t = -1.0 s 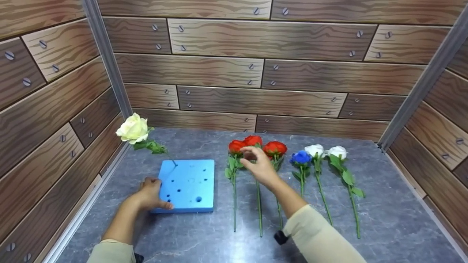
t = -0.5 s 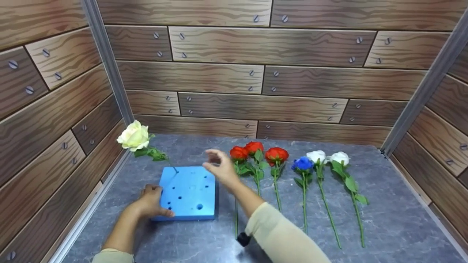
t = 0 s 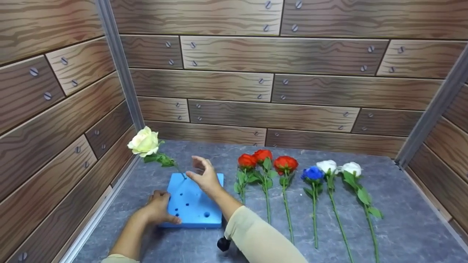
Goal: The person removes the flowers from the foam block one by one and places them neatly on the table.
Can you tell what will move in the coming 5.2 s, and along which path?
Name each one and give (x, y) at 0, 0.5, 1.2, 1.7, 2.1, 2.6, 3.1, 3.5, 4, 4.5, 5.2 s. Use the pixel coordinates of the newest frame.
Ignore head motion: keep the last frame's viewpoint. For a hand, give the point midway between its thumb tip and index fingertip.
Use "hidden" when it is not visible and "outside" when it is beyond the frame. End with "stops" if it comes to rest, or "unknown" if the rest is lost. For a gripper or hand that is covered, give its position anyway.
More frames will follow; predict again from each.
pale yellow rose: (154, 156) (154, 156) (161, 154) (173, 151) (184, 147) (207, 133) (201, 128) (208, 130) (220, 133) (234, 132) (249, 137)
right hand: (198, 167) (190, 174) (189, 179) (191, 177) (193, 175) (201, 169) (208, 174) (215, 179) (227, 183) (236, 187) (252, 189)

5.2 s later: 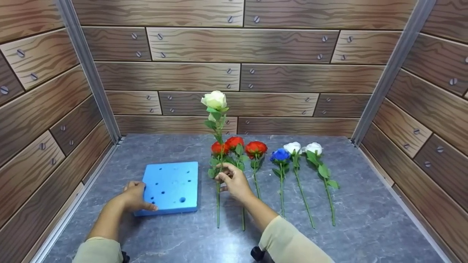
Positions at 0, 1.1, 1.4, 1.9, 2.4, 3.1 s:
pale yellow rose: (217, 123) (249, 129) (261, 131) (289, 133) (313, 139) (349, 159)
right hand: (224, 172) (255, 178) (268, 179) (297, 180) (322, 185) (359, 200)

